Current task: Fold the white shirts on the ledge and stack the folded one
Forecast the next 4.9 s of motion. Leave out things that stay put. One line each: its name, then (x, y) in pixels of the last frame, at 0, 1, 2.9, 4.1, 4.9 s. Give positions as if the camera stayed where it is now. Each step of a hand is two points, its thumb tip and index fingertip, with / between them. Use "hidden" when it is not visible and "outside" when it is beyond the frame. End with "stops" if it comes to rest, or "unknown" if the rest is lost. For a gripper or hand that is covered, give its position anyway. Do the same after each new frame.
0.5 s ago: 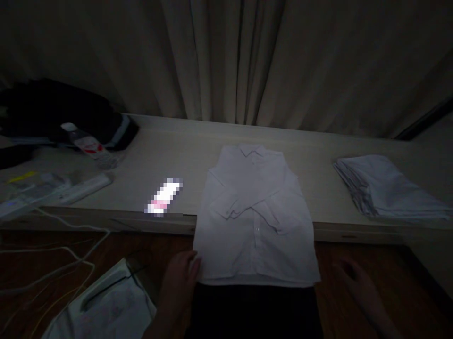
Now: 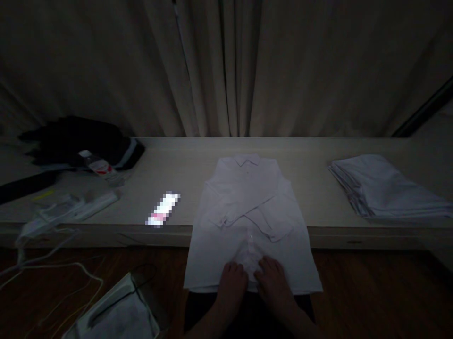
left hand: (244, 280)/(244, 280) (252, 290)/(255, 291) unknown
right hand: (261, 284)/(256, 278) (262, 280)/(258, 281) (276, 238)/(281, 237) (285, 239)/(282, 238) (280, 238)/(278, 240)

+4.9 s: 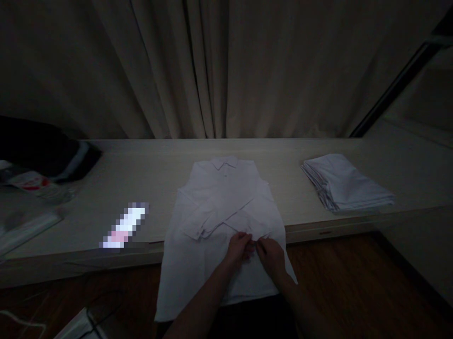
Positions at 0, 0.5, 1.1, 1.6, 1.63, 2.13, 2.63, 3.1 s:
left hand: (252, 234)/(250, 238) (256, 237)/(252, 239) (252, 231)/(250, 243) (252, 243)/(249, 236) (252, 246)/(250, 238) (248, 236)/(249, 237) (250, 236)/(252, 237) (243, 252)/(246, 246)
right hand: (260, 244)/(258, 245) (261, 242)/(259, 244) (258, 242)/(258, 246) (260, 240)/(258, 243) (260, 240)/(258, 243) (258, 244)/(254, 241) (258, 236)/(255, 238) (269, 239)/(269, 237)

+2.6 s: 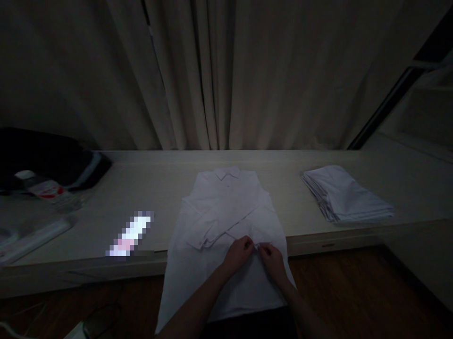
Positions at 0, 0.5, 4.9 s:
left hand: (252, 246)/(254, 248) (245, 263)/(248, 256) unknown
right hand: (261, 246)/(257, 248) (271, 249)/(271, 248) unknown

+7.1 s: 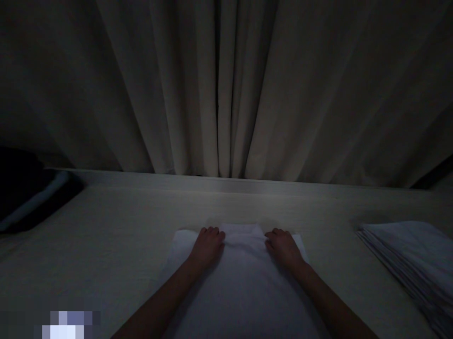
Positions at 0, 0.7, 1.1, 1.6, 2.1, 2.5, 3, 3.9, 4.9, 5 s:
white collared long-sleeve shirt: (242, 290) (241, 299) (241, 302) (242, 304) (240, 290) (233, 288) (235, 289) (239, 274) (242, 309) (242, 309)
left hand: (221, 245)/(222, 241) (225, 267)/(230, 265) (235, 277)/(238, 273) (236, 269)/(240, 265) (226, 235)/(219, 234) (203, 225)/(199, 227) (189, 228)/(190, 230) (195, 208)/(194, 210) (226, 319)/(229, 287) (223, 338)/(228, 307)
right hand: (269, 242)/(266, 238) (266, 259)/(265, 259) (257, 277)/(257, 255) (243, 258)/(242, 263) (254, 230)/(244, 228) (257, 223)/(253, 223) (274, 234)/(272, 235) (280, 211)/(278, 212) (248, 310)/(244, 279) (247, 328)/(245, 296)

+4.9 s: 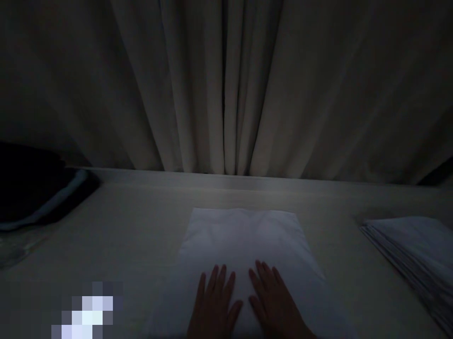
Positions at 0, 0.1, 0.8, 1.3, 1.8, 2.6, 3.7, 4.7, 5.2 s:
left hand: (235, 302)/(237, 274) (233, 319)/(236, 291) outside/(191, 320) outside/(187, 314) (201, 313)/(194, 283) (231, 267)/(223, 246) outside outside outside
right hand: (255, 295)/(251, 268) (255, 311)/(252, 283) (289, 338)/(293, 306) (302, 333)/(301, 299) (297, 304)/(301, 278) (256, 268)/(260, 247) outside outside outside

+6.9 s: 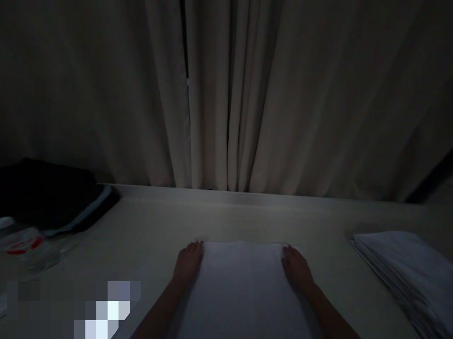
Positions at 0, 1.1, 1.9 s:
white collared long-sleeve shirt: (244, 297) outside outside
left hand: (199, 255)/(202, 245) outside outside
right hand: (286, 259)/(285, 249) outside outside

